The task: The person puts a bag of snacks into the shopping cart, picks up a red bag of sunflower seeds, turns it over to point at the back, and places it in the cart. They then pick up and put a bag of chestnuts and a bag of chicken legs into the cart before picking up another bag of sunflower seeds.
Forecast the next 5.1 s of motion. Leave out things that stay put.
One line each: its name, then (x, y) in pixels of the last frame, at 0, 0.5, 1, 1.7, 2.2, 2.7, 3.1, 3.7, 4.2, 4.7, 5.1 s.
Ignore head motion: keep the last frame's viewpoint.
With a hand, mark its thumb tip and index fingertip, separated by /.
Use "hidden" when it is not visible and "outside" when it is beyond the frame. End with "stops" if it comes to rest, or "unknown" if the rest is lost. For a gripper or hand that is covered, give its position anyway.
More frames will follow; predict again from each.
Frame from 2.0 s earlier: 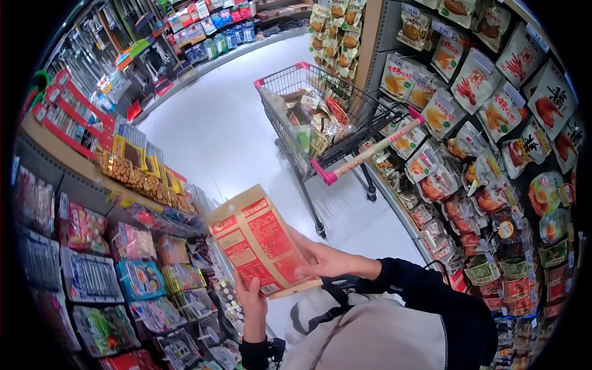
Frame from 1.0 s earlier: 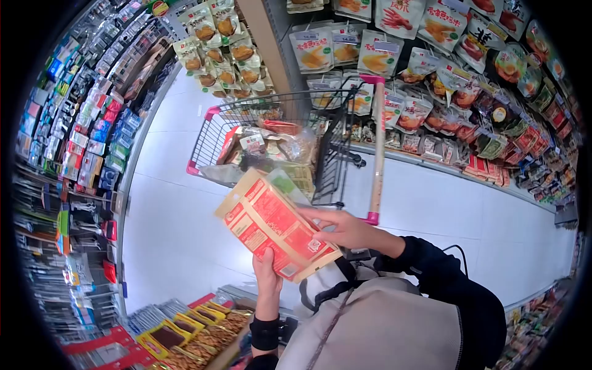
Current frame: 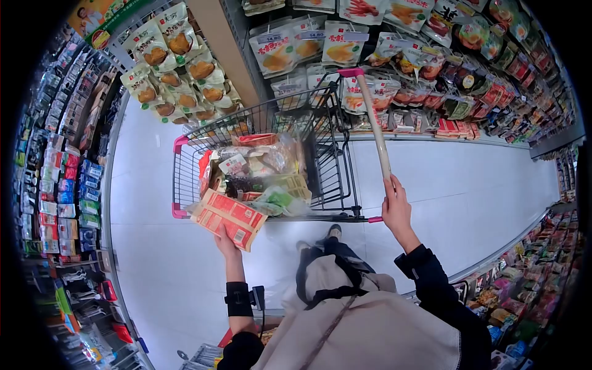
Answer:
bright red and tan snack bag: (228, 218) (246, 215) (263, 207) (266, 203) (243, 186) (318, 180) (332, 189) (317, 182) stops
shopping cart with pink corners: (278, 157) (286, 162) (303, 154) (314, 148) (309, 156) stops
white chicken snack pouch: (212, 206) (212, 206) (212, 206) (212, 206) (212, 206) (212, 206) (212, 206) (212, 206) (266, 201) (261, 177) (265, 120)
left hand: (220, 225)/(220, 220) (237, 220)/(238, 217) (254, 211)/(256, 208) (260, 206)/(261, 202) (245, 202)/(235, 194) (310, 180)/(319, 173) (329, 186)/(332, 185) (318, 175)/(319, 172) (243, 193)/(245, 187) (229, 171)/(232, 164) (224, 121)/(229, 114)
right hand: (389, 200)/(388, 180) (411, 192)/(409, 172) (429, 180)/(425, 164) (434, 176)/(431, 162) (419, 178)/(415, 167) (388, 183)/(381, 174) (370, 191)/(365, 184) (347, 186)/(342, 180) (330, 176)/(322, 171) (336, 150)/(330, 145) (288, 144)/(296, 112)

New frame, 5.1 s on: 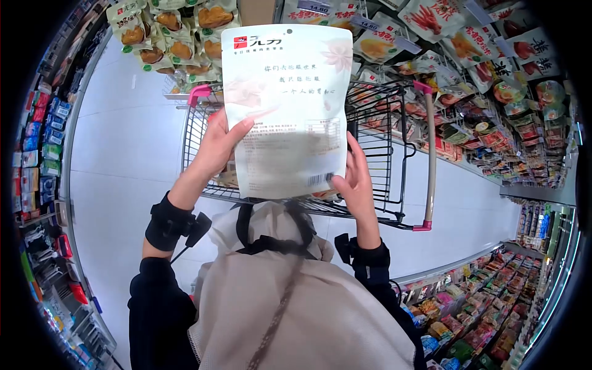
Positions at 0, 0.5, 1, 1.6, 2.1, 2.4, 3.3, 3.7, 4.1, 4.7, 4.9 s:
white chicken snack pouch: (288, 113) (307, 124) (305, 132) (300, 139) (298, 138) (257, 107) (251, 181) (260, 182) (248, 173) stops
left hand: (251, 119)/(255, 104) (272, 133)/(274, 115) (271, 133)/(276, 110) (262, 133)/(270, 112) (260, 134)/(266, 111) (235, 132)/(237, 118) (232, 186)/(235, 187) (238, 191)/(239, 188) (242, 180)/(244, 175) (243, 174)/(245, 172) (241, 162)/(243, 164)
right hand: (331, 177)/(349, 136) (349, 189)/(372, 154) (336, 232)/(338, 208) (346, 232)/(350, 204) (353, 230)/(356, 205) (357, 195)/(360, 178) (340, 199)/(339, 189) (337, 199)/(335, 189) (336, 201)/(333, 193) (338, 195)/(334, 185) (339, 188)/(336, 179)

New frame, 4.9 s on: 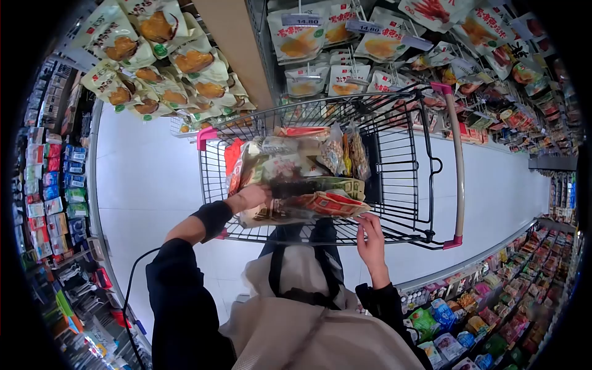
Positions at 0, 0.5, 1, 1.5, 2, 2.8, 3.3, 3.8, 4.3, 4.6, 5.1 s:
dark red sunflower seed bag: (290, 197) (290, 217) (338, 193) (354, 223) (348, 225) (357, 221) (357, 229) (281, 266) (326, 243) (348, 234) (332, 200)
left hand: (263, 201)/(265, 202) (272, 214)/(277, 210) (336, 279)/(340, 275) (307, 252)/(305, 205) (316, 258)/(319, 218) (318, 264)/(311, 230) (318, 272)/(314, 238) (292, 264)/(340, 269) (316, 256)/(358, 257) (289, 244)/(311, 221) (312, 234)/(312, 208)
right hand: (363, 227)/(359, 219) (340, 218)/(328, 212) (352, 228)/(352, 200) (380, 246)/(371, 220) (383, 249)/(368, 222) (385, 276)/(430, 257) (341, 280)/(343, 267) (376, 234)/(369, 196) (379, 240)/(370, 208) (382, 228)/(374, 205) (346, 246)/(355, 211)

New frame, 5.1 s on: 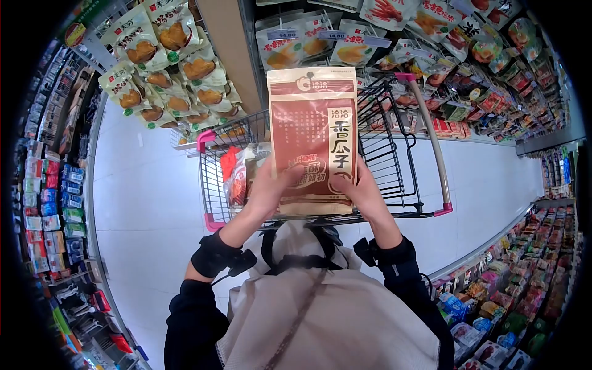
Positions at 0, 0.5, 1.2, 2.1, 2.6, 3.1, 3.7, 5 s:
dark red sunflower seed bag: (314, 141) (328, 123) (321, 134) (321, 148) (238, 151) (257, 168) (234, 177) (252, 188)
left hand: (301, 167)/(300, 154) (306, 174)/(272, 132) (290, 159)/(295, 140) (307, 184)/(296, 157) (242, 165)/(228, 154) (258, 187)/(251, 174) (233, 194)/(226, 188) (257, 158)/(260, 147)
right hand: (331, 177)/(334, 152) (335, 171)/(357, 132) (350, 152)/(354, 129) (351, 172)/(357, 151) (350, 183)/(346, 173) (349, 185)/(343, 181) (353, 192)/(347, 189) (359, 194)/(352, 192)

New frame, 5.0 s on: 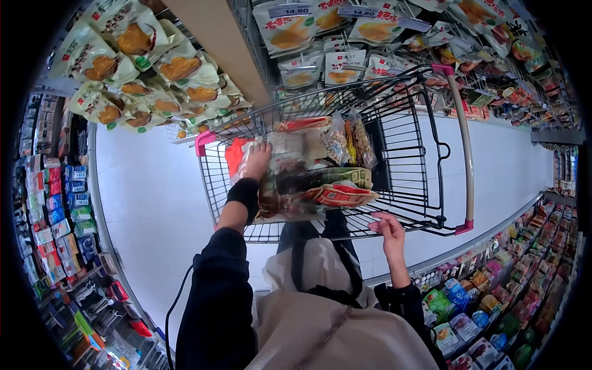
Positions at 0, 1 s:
clear and white sunflower seed bag: (282, 146) (311, 136)
left hand: (265, 156)/(269, 142) (282, 186)/(277, 165)
right hand: (384, 219)/(376, 216) (377, 203)/(371, 193)

